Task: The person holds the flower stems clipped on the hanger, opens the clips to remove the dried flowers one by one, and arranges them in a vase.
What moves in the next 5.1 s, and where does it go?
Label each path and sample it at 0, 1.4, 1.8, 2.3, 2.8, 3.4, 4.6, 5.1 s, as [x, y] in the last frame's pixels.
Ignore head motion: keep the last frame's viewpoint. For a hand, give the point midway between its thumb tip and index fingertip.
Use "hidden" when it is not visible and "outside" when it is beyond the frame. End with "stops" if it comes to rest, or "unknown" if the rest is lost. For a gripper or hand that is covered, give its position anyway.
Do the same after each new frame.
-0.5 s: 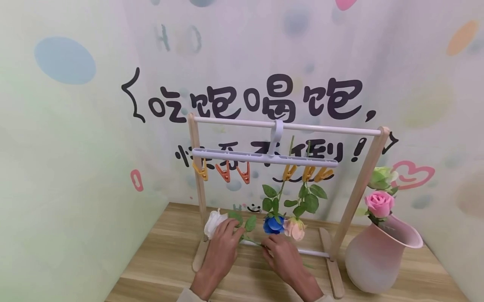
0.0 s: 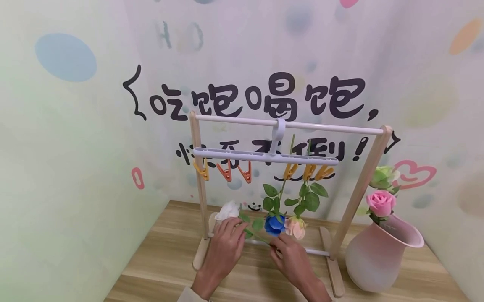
white rose: [248, 230] [305, 192] [334, 175] [362, 164] [397, 141] [416, 144] [406, 206] [409, 214]
left hand: [245, 229] [261, 213] [264, 206] [272, 199] [279, 196] [283, 193] [280, 198] [281, 198]
right hand: [271, 247] [322, 222] [346, 205] [370, 191] [397, 177] [415, 178] [389, 226] [391, 222]

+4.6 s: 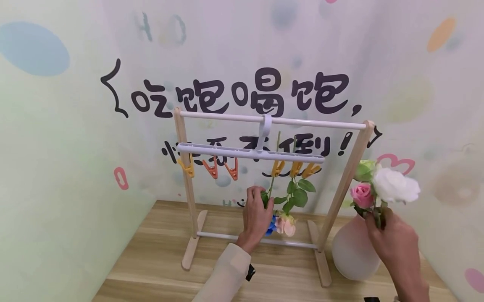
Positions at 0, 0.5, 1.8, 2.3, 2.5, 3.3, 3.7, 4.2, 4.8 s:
blue rose: [269, 199] [269, 198] [268, 200] [269, 200] [269, 201] [265, 203] [259, 208] [255, 212] [252, 215]
left hand: [269, 194] [269, 194] [270, 198] [270, 198] [270, 199] [267, 202] [260, 208] [255, 213] [248, 217]
right hand: [372, 218] [374, 214] [288, 187] [277, 172] [276, 170] [280, 170] [281, 169] [280, 170] [278, 176]

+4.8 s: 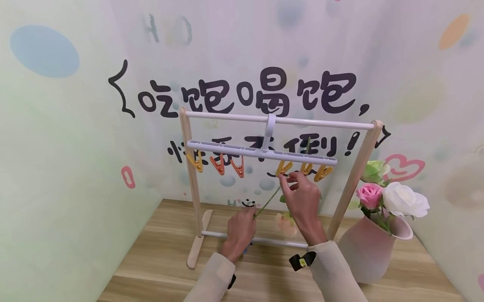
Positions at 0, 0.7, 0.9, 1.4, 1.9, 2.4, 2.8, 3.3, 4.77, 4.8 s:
blue rose: [256, 215] [239, 222] [238, 220] [236, 217] [242, 215] [248, 214] [259, 212] [271, 206] [342, 168] [344, 168]
left hand: [253, 217] [246, 218] [245, 218] [244, 217] [252, 221] [255, 218] [254, 214] [252, 213] [285, 207] [285, 207]
right hand: [283, 176] [261, 209] [257, 220] [253, 228] [256, 229] [262, 231] [271, 229] [282, 223] [348, 189] [349, 188]

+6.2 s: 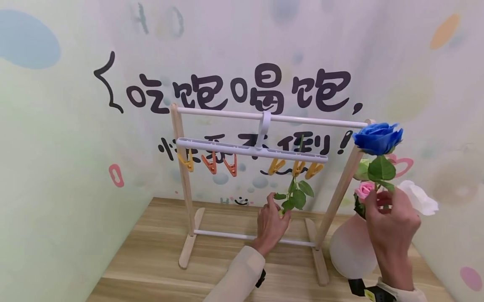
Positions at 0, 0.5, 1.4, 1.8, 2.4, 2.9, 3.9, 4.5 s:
blue rose: [379, 166] [382, 172] [381, 188] [364, 204] stops
peach rose: [290, 198] [290, 199] [289, 199] [289, 199] [288, 199] [289, 199] [286, 203] [281, 208]
left hand: [281, 201] [280, 200] [279, 202] [279, 202] [280, 209] [281, 210] [282, 213] [273, 215]
right hand: [377, 189] [374, 194] [380, 219] [379, 219] [359, 204] [321, 185] [296, 169] [300, 168]

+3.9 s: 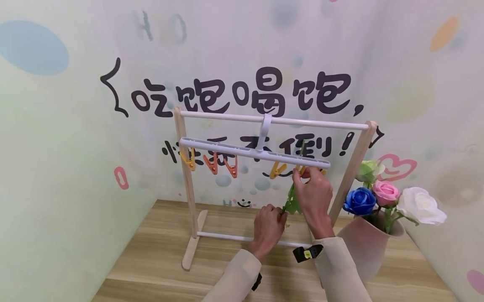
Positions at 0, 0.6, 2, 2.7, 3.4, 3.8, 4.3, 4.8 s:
peach rose: [288, 205] [283, 209] [268, 222] [264, 225] [274, 214] [280, 213] [296, 199] [344, 177]
left hand: [284, 214] [276, 217] [249, 217] [250, 214] [236, 205] [198, 204] [194, 203] [192, 207]
right hand: [298, 171] [302, 169] [278, 222] [274, 233] [288, 231] [293, 229] [306, 218] [344, 204]

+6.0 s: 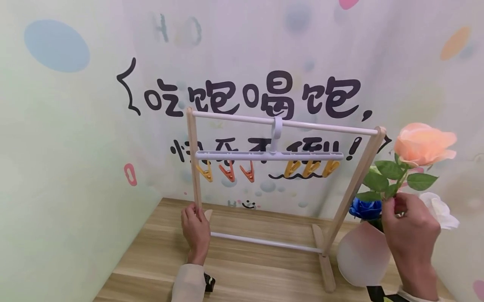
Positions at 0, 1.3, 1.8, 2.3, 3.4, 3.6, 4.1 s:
peach rose: [407, 170] [419, 200] [419, 201] [404, 204] [416, 213] [417, 216] [419, 222]
right hand: [392, 196] [387, 227] [383, 228] [377, 223] [392, 221] [393, 222] [398, 221]

